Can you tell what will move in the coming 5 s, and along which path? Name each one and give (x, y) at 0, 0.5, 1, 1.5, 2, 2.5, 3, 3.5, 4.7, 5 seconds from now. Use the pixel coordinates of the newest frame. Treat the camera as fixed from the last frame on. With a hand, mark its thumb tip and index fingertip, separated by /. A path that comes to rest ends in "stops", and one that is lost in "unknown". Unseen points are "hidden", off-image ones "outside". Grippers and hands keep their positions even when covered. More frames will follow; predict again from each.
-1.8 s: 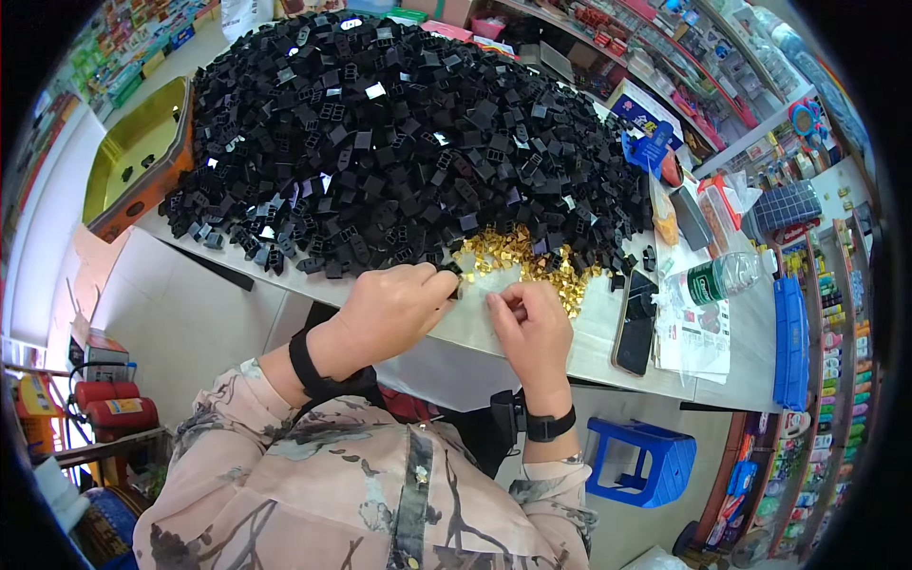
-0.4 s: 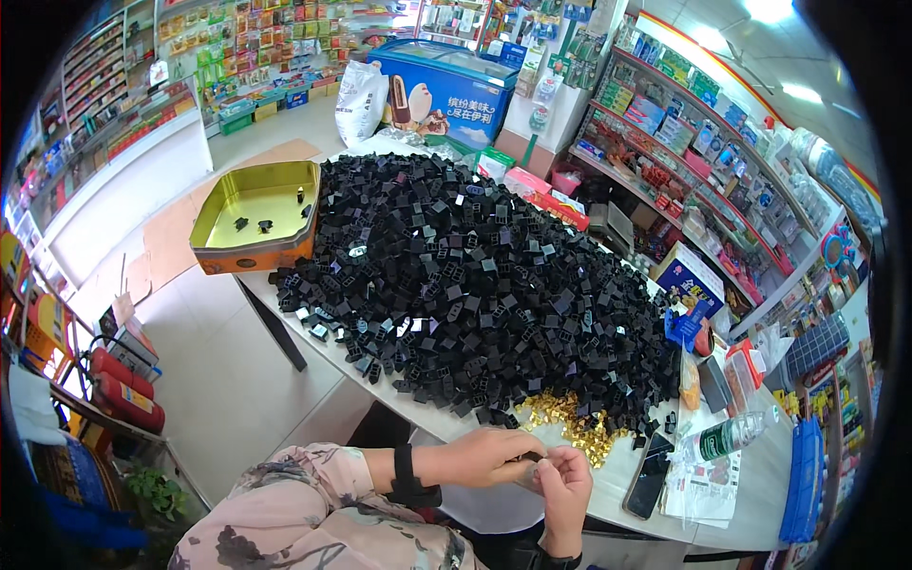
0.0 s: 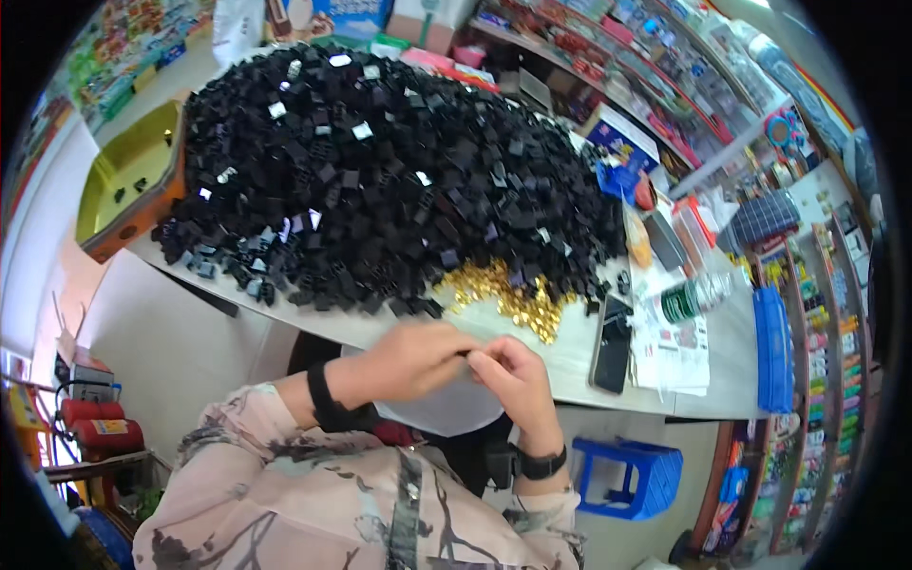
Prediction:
small black plastic housing: (465, 352) (444, 328) (453, 331) hidden hidden hidden hidden hidden hidden hidden
left hand: (459, 365)/(478, 352) (453, 346)/(461, 324) (454, 342)/(463, 320) (445, 349)/(462, 334) (398, 308)/(414, 294) (412, 315)/(428, 298) (407, 303)/(422, 282) (391, 302)/(407, 282) (422, 324)/(436, 304) (430, 331)/(442, 314)
right hand: (477, 357)/(479, 358) (467, 325)/(473, 319) (480, 335)/(487, 333) (456, 344)/(459, 337) (456, 327)/(457, 326) (451, 336)/(452, 338) (455, 325)/(455, 329) (440, 330)/(435, 330) (485, 341)/(485, 334) (492, 343)/(496, 340)

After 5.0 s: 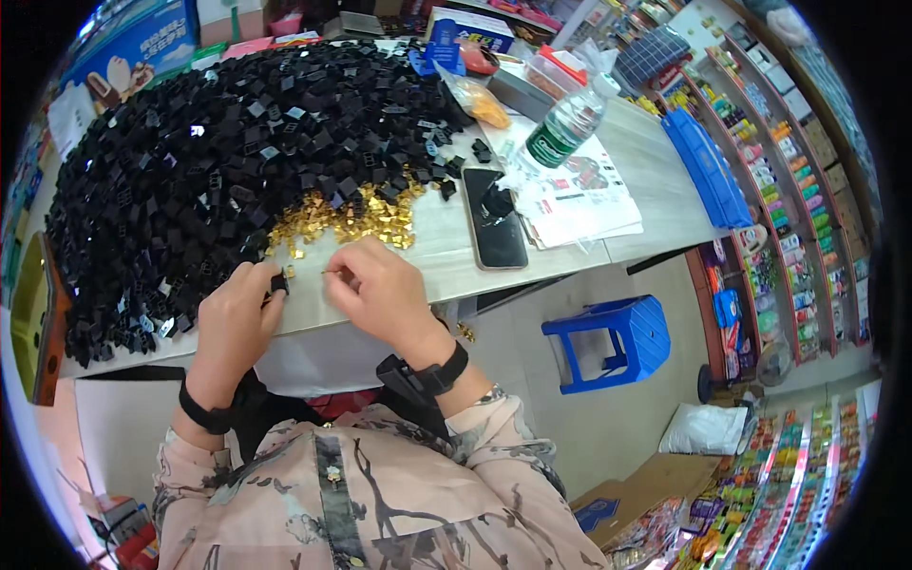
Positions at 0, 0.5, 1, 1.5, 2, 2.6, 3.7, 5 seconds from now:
small black plastic housing: (278, 284) (288, 283) (296, 278) (306, 293) (309, 300) (286, 290) (296, 289) (336, 352)
left hand: (276, 297)/(276, 275) (293, 302)/(280, 279) (300, 290)/(296, 269) (307, 307)/(307, 284) (308, 313)/(311, 289) (294, 301)/(292, 277) (309, 304)/(301, 269) (333, 369)/(345, 346)
right hand: (339, 275)/(340, 270) (326, 292)/(327, 282) (319, 290)/(315, 279) (329, 297)/(328, 286) (333, 300)/(336, 293) (307, 266)/(316, 259) (315, 284)/(313, 278) (346, 270)/(349, 271)

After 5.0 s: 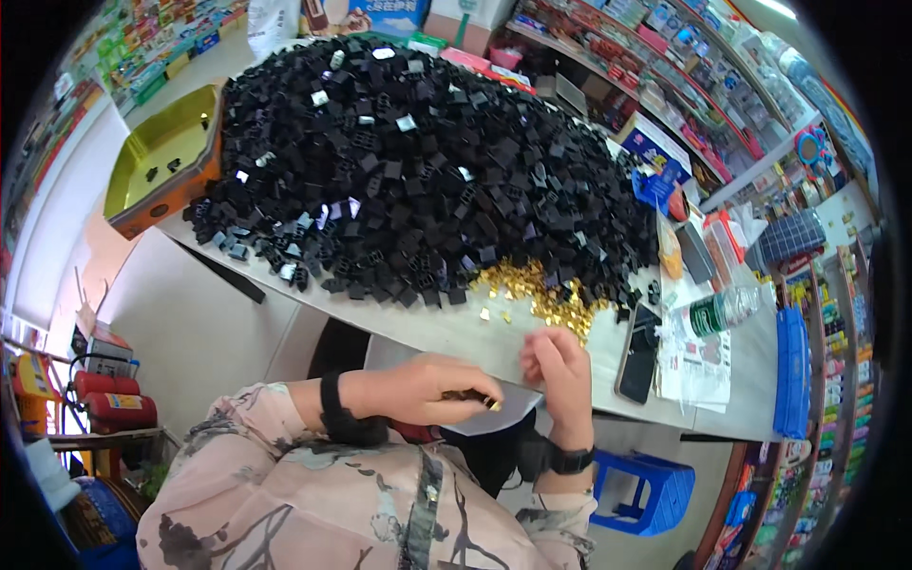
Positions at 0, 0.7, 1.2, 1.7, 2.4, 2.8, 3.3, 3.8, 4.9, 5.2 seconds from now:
small black plastic housing: hidden hidden hidden (477, 323) (482, 333) (463, 311) (464, 317) (478, 330) (472, 315) hidden
left hand: (473, 412)/(497, 401) (453, 329)/(467, 301) (444, 325)/(452, 309) (472, 336)/(480, 314) (474, 347)/(497, 328) (470, 334)/(483, 312) (471, 331)/(478, 306) (472, 343)/(492, 321) (471, 335)/(487, 319) (468, 297)/(468, 282)
right hand: (531, 340)/(529, 341) (510, 330)/(515, 326) (516, 333)/(520, 325) (512, 349)/(508, 338) (499, 336)/(501, 338) (500, 327)/(498, 325) (488, 335)/(497, 330) (504, 338)/(502, 335) (497, 336)/(500, 331) (511, 312)/(522, 300)

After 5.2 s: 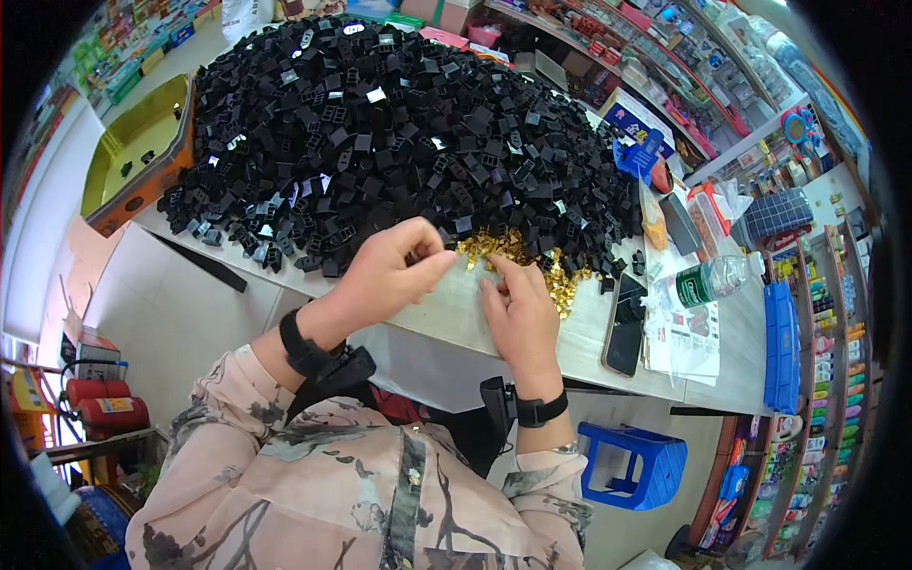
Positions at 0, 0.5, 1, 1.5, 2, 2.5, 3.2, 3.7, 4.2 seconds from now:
small black plastic housing: hidden hidden (469, 272) (473, 302) (475, 312) (461, 289) (463, 298) stops
left hand: (444, 267)/(443, 252) (438, 247)/(437, 234) (461, 286)/(468, 263) (473, 311)/(486, 288) (472, 322)/(488, 305) (466, 311)/(475, 293) stops
right hand: (489, 282)/(500, 270) (488, 292)/(493, 283) (504, 298)/(508, 294) (502, 315)/(500, 308) (492, 319)/(490, 322) (502, 289)/(506, 282) (507, 302)/(508, 290) (508, 307)/(512, 301) (507, 308)/(516, 303)

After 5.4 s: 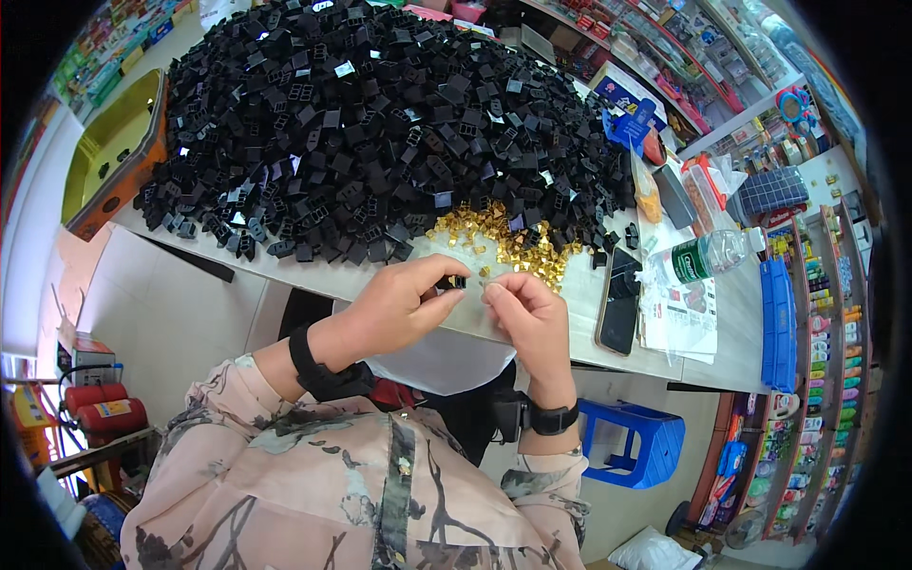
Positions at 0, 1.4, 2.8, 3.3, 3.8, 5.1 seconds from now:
left hand: (454, 300)/(463, 276) (406, 276)/(410, 258) (454, 303)/(471, 281) (452, 302)/(464, 284) (449, 295)/(460, 277) (449, 305)/(464, 280)
right hand: (493, 289)/(492, 288) (494, 287)/(501, 269) (478, 294)/(474, 290) (472, 297)/(469, 301) (481, 284)/(476, 281) (476, 294)/(476, 295)

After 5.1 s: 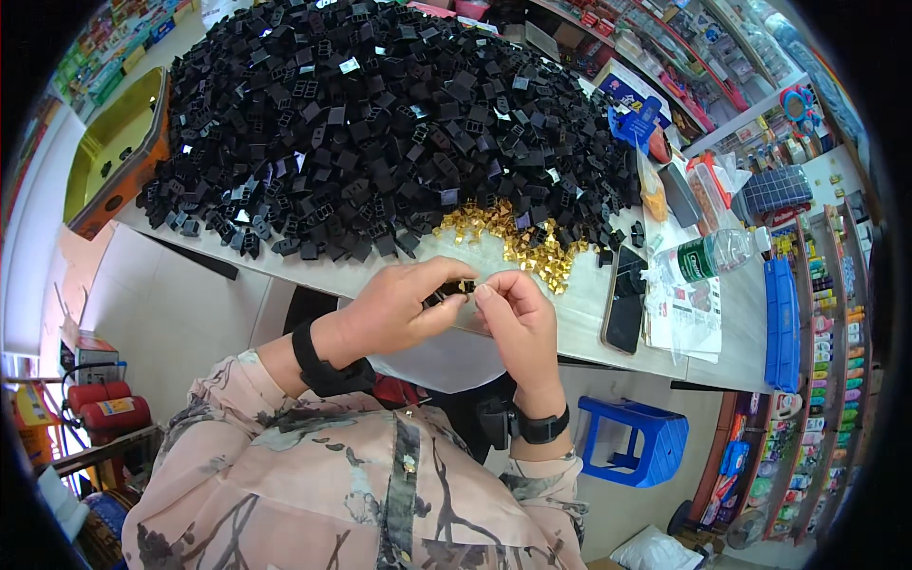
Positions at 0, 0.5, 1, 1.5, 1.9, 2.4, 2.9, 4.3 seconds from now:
left hand: (454, 303)/(469, 278) (453, 307)/(475, 290) (457, 304)/(478, 283) (458, 306)/(470, 284) (455, 307)/(464, 286) (452, 305)/(465, 287) (450, 304)/(460, 284) (436, 268)/(441, 262)
right hand: (481, 292)/(481, 293) (476, 300)/(478, 305) (488, 287)/(487, 278) (485, 303)/(484, 296) (484, 294)/(479, 297) (478, 296)/(475, 296) (488, 286)/(475, 286) (447, 280)/(451, 258)

